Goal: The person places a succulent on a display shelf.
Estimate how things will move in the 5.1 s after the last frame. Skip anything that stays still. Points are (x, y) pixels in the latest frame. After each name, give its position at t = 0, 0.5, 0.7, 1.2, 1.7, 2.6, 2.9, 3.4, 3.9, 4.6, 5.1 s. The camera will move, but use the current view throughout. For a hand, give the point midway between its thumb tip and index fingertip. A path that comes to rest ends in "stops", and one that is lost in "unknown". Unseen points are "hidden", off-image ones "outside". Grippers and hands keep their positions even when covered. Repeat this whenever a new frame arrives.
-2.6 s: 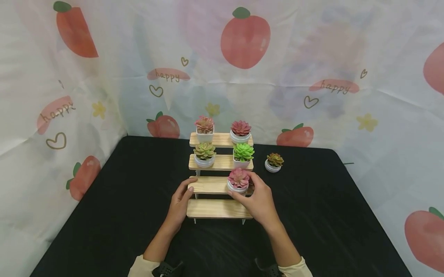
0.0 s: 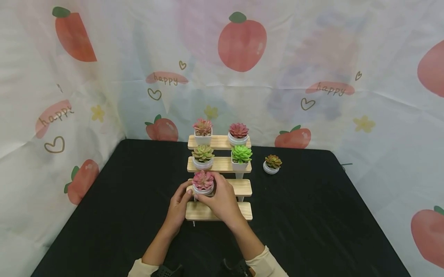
right hand: (209, 184) (209, 184) (210, 184) (221, 189) (231, 194) (256, 186) (269, 182) (283, 180) (283, 175) (280, 168) (279, 167)

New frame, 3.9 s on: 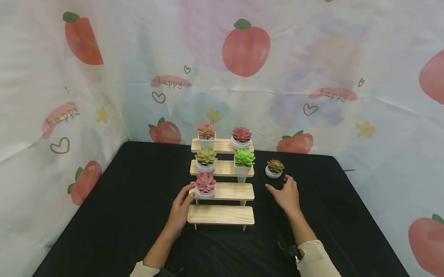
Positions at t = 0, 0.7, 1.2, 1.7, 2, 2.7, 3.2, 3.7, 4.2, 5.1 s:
brownish-green succulent in round white pot: (275, 168) (275, 169) (274, 169) (275, 169) (275, 170) (277, 172) (275, 175) (273, 176) (274, 176) (276, 186)
right hand: (285, 180) (282, 172) (281, 171) (280, 170) (281, 171) (283, 173) (281, 175) (278, 176) (279, 177) (282, 186)

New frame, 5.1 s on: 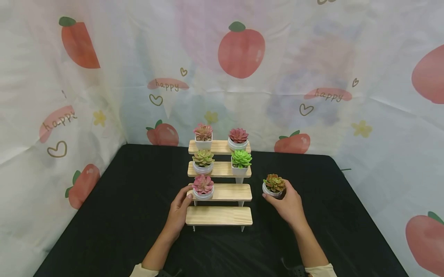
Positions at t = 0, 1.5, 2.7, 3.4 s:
brownish-green succulent in round white pot: (273, 186) (263, 185) (248, 185) (242, 187)
right hand: (279, 186) (265, 185) (253, 186) (248, 188)

